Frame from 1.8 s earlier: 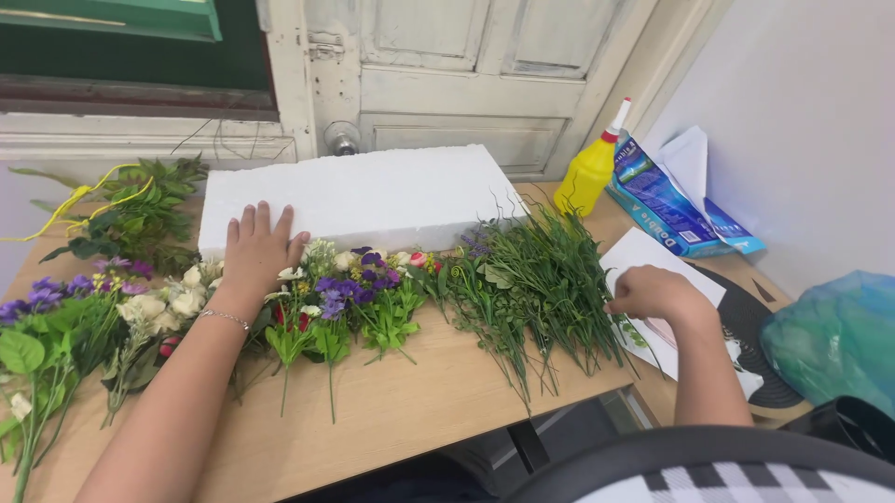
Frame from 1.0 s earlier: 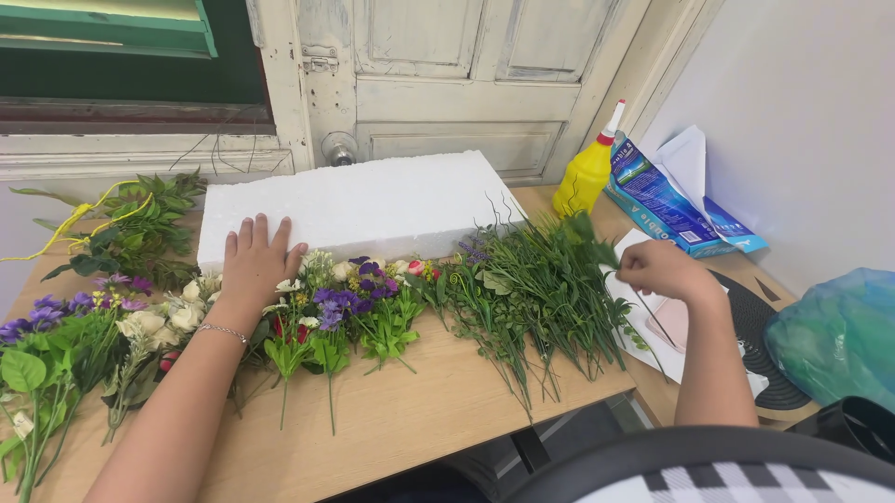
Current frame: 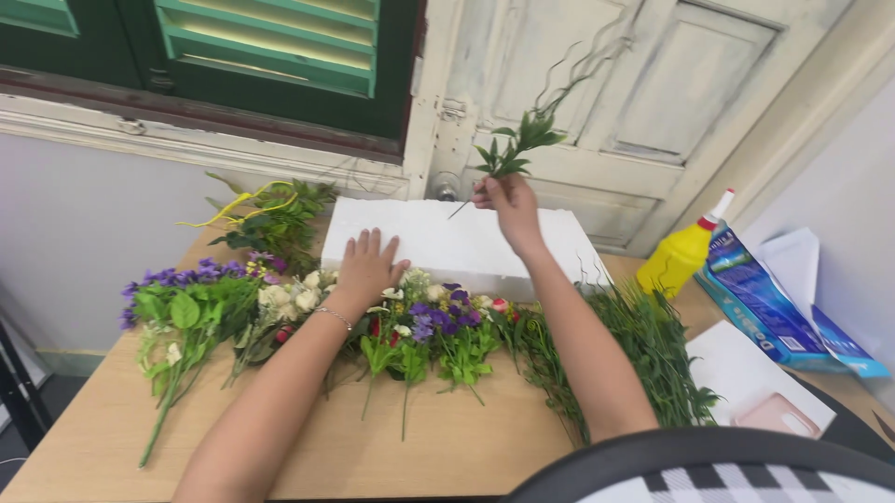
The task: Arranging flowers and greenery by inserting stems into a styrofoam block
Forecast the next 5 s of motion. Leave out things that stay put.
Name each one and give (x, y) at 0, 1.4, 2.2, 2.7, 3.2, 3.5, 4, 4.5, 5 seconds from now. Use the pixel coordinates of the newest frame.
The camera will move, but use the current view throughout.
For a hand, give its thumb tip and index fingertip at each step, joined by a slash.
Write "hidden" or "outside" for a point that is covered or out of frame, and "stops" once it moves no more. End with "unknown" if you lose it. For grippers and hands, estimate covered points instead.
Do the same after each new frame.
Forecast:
green leafy sprig with curly tendrils: (531, 133) (461, 142) (468, 135) (485, 147) (476, 144) (495, 134) (500, 133) (505, 130) (512, 133)
right hand: (492, 179)/(486, 179) (442, 190)/(447, 188) (449, 195)/(449, 194) (449, 196)/(445, 196) (447, 195)/(443, 197) (453, 194)/(447, 196) (459, 188)/(454, 190) (457, 186)/(453, 190) (463, 188)/(461, 191)

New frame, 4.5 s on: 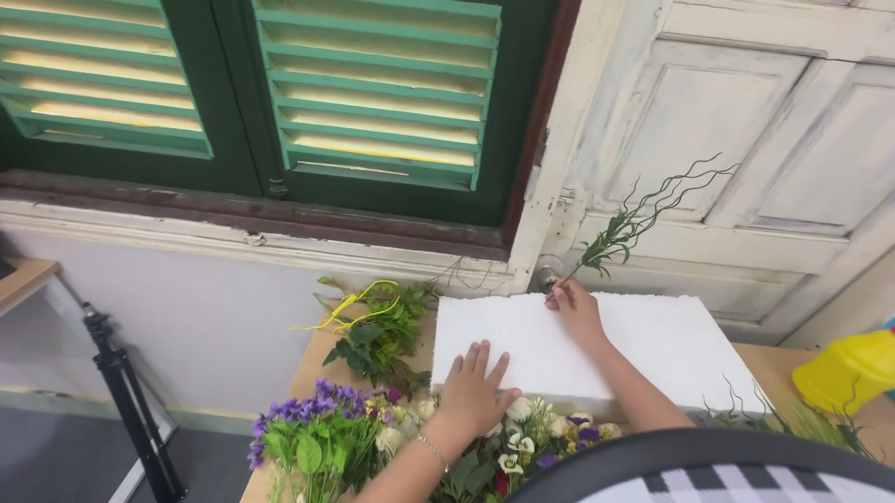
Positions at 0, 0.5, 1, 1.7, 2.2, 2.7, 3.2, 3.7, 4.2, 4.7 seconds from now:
green leafy sprig with curly tendrils: (618, 235) (624, 233) (602, 233) (585, 221) (567, 221) (564, 226) (565, 238) (576, 239) stops
right hand: (558, 288)/(554, 292) (565, 289)/(561, 289) (550, 285)/(546, 285) (546, 284)/(541, 286) (540, 285)/(537, 288) (540, 288)/(536, 292) (540, 294)/(539, 299) (563, 350)/(558, 329) outside outside

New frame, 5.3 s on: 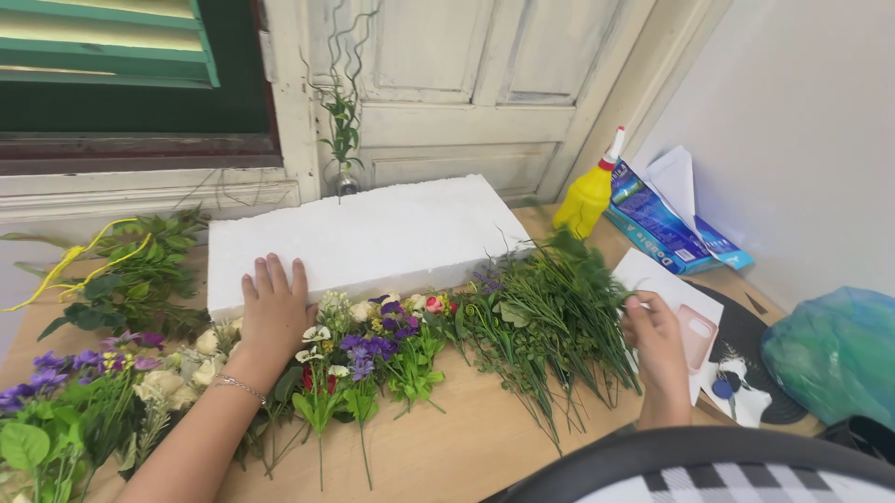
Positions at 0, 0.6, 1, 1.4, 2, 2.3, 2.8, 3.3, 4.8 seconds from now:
bushier green sprig with curly tendrils: (585, 268) (552, 242) (515, 283) (506, 288) (489, 296) (512, 218) (421, 141) (409, 136) (387, 108)
right hand: (636, 301)/(629, 299) (588, 312)/(575, 285) (562, 317)/(551, 315) (532, 323)/(523, 337) (513, 335)/(510, 335) (503, 293)/(494, 287) (394, 177)/(390, 176) (392, 181)/(386, 178) (379, 171)/(373, 167)

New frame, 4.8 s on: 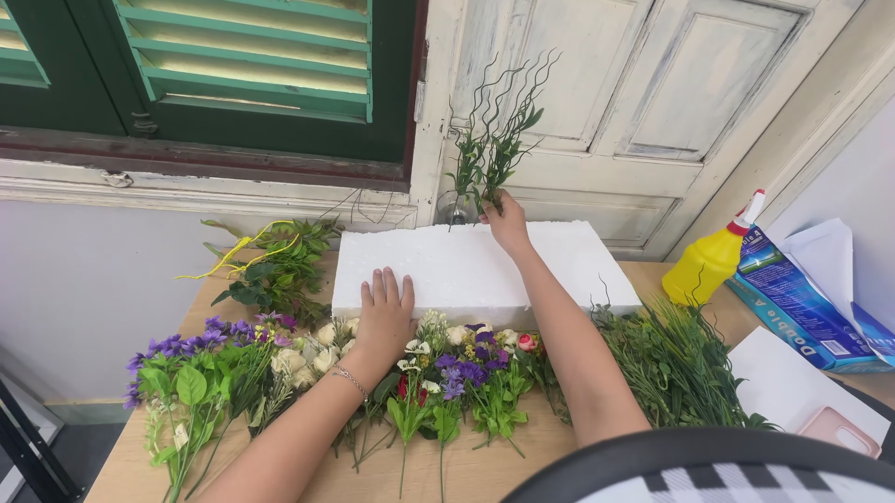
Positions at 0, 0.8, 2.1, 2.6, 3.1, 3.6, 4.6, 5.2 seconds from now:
bushier green sprig with curly tendrils: (506, 148) (496, 155) (513, 201) (475, 204) (456, 202) (463, 201) (459, 207) (461, 192)
left hand: (416, 323)/(407, 281) (417, 323)/(407, 280) (444, 275)/(436, 247) (445, 293)/(454, 289) (443, 288)/(449, 280) (447, 295)/(452, 291) (449, 297)/(456, 297) (434, 281)/(426, 276)
right hand: (488, 204)/(483, 199) (482, 209)/(478, 207) (487, 243)/(476, 255) (465, 253)/(460, 260) (478, 228)/(479, 254) (490, 223)/(485, 256) (518, 218)/(510, 211) (452, 271)/(453, 257)

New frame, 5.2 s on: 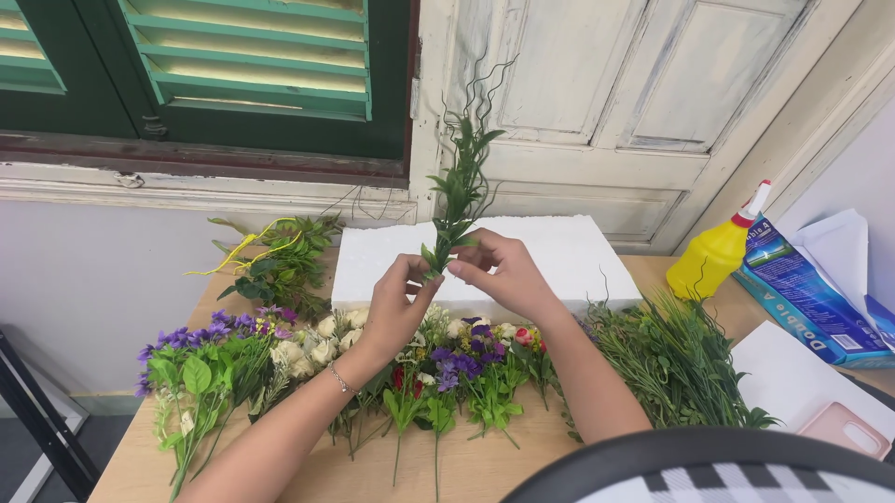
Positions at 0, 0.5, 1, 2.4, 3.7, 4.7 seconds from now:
bushier green sprig with curly tendrils: (460, 189) (461, 193) (581, 155) (496, 153) (505, 152) (497, 155)
left hand: (435, 277)/(427, 272) (450, 292)/(434, 270) (450, 314)/(443, 290) (448, 323)/(444, 309) stops
right hand: (451, 266)/(453, 253) (454, 256)/(459, 255) (535, 193)/(534, 182) (488, 187)/(490, 191) (487, 191)/(490, 194) (482, 200)/(484, 197)

